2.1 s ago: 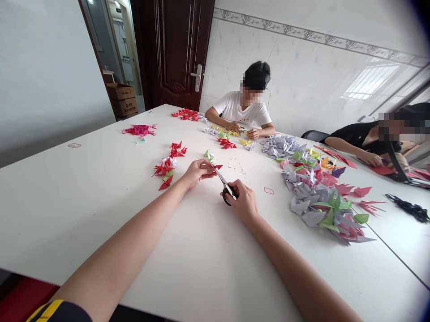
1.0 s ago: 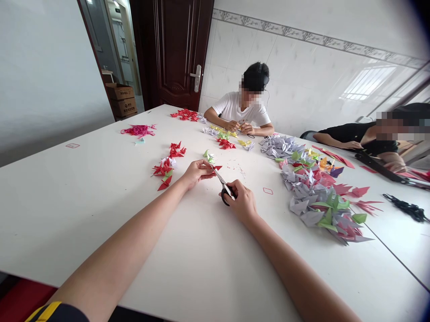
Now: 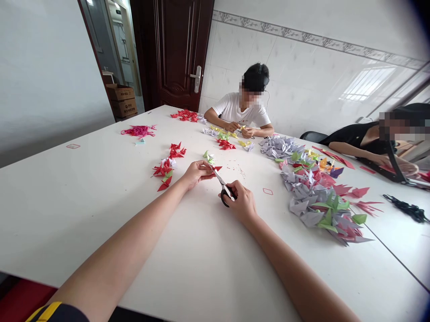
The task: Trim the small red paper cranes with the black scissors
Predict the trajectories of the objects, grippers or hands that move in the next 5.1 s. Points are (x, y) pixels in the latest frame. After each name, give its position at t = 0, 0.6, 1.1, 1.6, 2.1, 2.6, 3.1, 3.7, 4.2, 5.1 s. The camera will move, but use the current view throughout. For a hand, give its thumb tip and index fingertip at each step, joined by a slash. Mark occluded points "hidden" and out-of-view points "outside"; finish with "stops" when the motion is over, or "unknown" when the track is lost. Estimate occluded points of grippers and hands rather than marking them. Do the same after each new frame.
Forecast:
small red paper crane: (213, 171) (213, 171) (213, 171) (213, 171) (208, 166) stops
left hand: (215, 172)/(210, 169) (216, 172)/(210, 170) (215, 172)/(210, 170) (216, 173)/(210, 170) (213, 168)/(206, 165) (210, 166)/(204, 163) stops
right hand: (223, 194)/(228, 191) (223, 194)/(228, 191) (222, 194)/(227, 191) (222, 194)/(227, 191) (228, 193)/(229, 188) stops

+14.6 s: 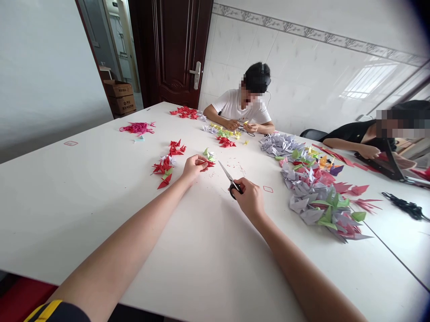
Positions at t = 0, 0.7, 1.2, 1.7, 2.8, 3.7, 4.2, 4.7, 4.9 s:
right hand: (234, 189)/(233, 185) (228, 193)/(228, 189) (228, 193)/(227, 189) (231, 193)/(230, 189) (226, 194)/(228, 188) stops

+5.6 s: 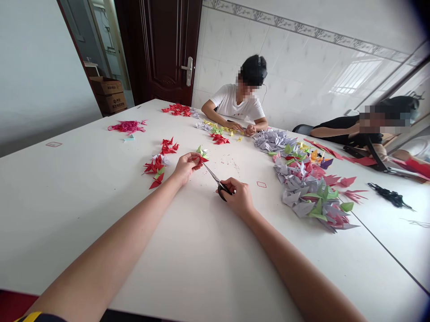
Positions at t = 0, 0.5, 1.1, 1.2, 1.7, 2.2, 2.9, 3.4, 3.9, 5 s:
black-handled scissors: (220, 183) (220, 182) (220, 182) (219, 181) (219, 181) (220, 181) (220, 180) (226, 176) (220, 181) (223, 179)
right hand: (222, 191)/(221, 187) (222, 191)/(221, 187) (224, 191)/(222, 186) (224, 190)/(222, 185) (224, 190)/(221, 185) (224, 190)/(221, 185) (225, 190)/(221, 184) (229, 184)/(229, 180) (222, 189)/(222, 184) (220, 187)/(226, 185)

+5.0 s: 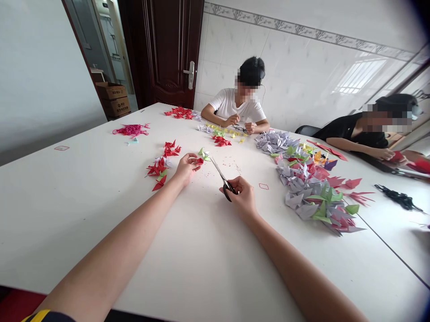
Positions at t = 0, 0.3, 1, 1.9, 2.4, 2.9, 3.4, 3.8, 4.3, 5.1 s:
black-handled scissors: (225, 181) (222, 184) (222, 183) (222, 183) (232, 162) (226, 161) (192, 155) (191, 153) (203, 152) (225, 183)
small red paper crane: (199, 162) (199, 162) (205, 161) (205, 161) (213, 146) (215, 142) (215, 142) hidden hidden hidden
small red paper crane: (177, 149) (177, 149) (177, 149) (177, 149) (177, 149) (177, 149) (177, 149) (176, 152) (183, 149) (210, 176)
left hand: (201, 165)/(196, 158) (201, 166)/(196, 158) (204, 165)/(195, 163) (204, 164)/(199, 160) (200, 159)/(196, 159) (199, 167)/(198, 161) (202, 173)/(203, 169) (200, 170)/(201, 165) (200, 170)/(201, 166) (207, 167)/(207, 166)
right hand: (221, 189)/(228, 187) (220, 192)/(225, 189) (219, 189)/(225, 187) (218, 189)/(226, 187) (225, 162)/(233, 165) (219, 162)/(228, 163) (197, 160)/(197, 154) (195, 156)/(194, 153) (210, 158)/(208, 154) (234, 189)/(228, 184)

